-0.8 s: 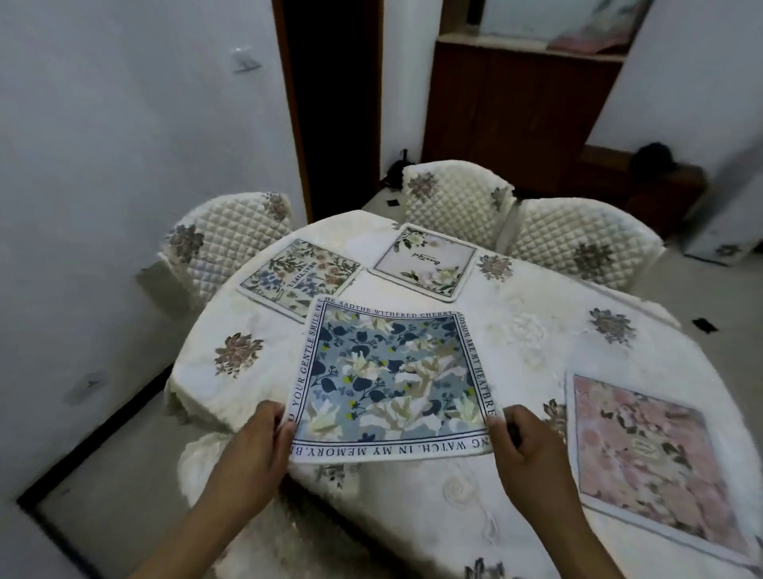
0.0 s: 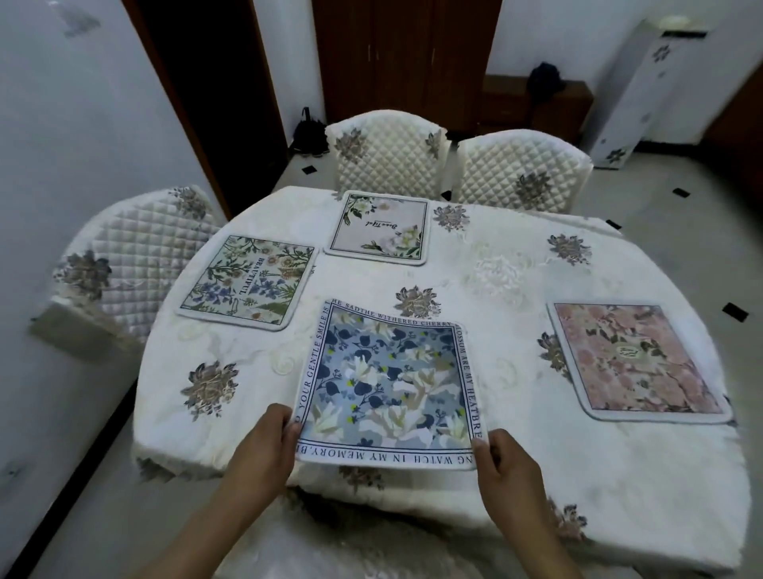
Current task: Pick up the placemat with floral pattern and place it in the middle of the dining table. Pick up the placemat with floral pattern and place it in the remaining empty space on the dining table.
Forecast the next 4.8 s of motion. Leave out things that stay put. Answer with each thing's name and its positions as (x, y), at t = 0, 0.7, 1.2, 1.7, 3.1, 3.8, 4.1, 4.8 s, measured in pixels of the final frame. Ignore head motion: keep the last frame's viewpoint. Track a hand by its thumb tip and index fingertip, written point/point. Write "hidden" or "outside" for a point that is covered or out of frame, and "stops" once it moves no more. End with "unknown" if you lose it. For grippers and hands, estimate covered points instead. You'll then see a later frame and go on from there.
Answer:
blue floral placemat: (390, 381) (371, 397) (376, 401) (376, 398) (389, 397) stops
left hand: (298, 422)/(289, 434) (294, 433)/(285, 428) (299, 433)/(296, 436) (310, 442)/(310, 442) (682, 450)/(666, 448) outside outside (715, 362)/(697, 368)
right hand: (478, 437)/(493, 465) (434, 467)/(437, 486) (434, 470)/(444, 481) (413, 472)/(417, 471) outside outside outside (728, 293)/(716, 287)

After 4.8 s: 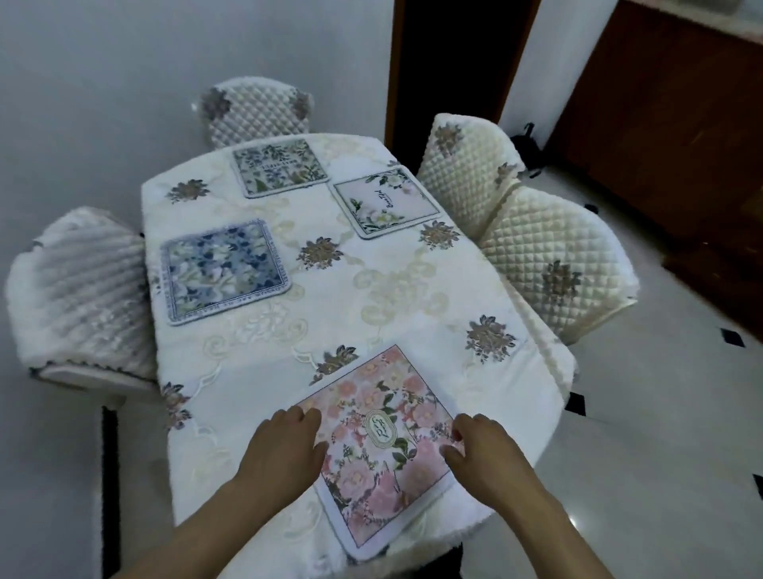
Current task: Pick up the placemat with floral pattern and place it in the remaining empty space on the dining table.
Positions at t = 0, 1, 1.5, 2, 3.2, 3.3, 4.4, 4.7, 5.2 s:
pink floral placemat: (379, 432) (372, 432) (393, 402) (496, 337) (540, 236) (523, 234) (449, 298) (448, 309) (442, 321)
left hand: (327, 439)/(315, 428) (356, 534)/(339, 541) (351, 484)/(351, 492) (471, 400)/(471, 408) (581, 258)/(583, 260) (570, 257)/(572, 259) (544, 301)/(555, 300) (534, 298)/(538, 296) (530, 319)/(530, 318)
right hand: (442, 441)/(455, 436) (464, 437)/(475, 439) (499, 409)/(518, 426) (635, 374)/(656, 395) (653, 215)/(673, 217) (627, 207)/(649, 207) (484, 218)/(495, 217) (466, 233)/(477, 227) (468, 246)/(472, 242)

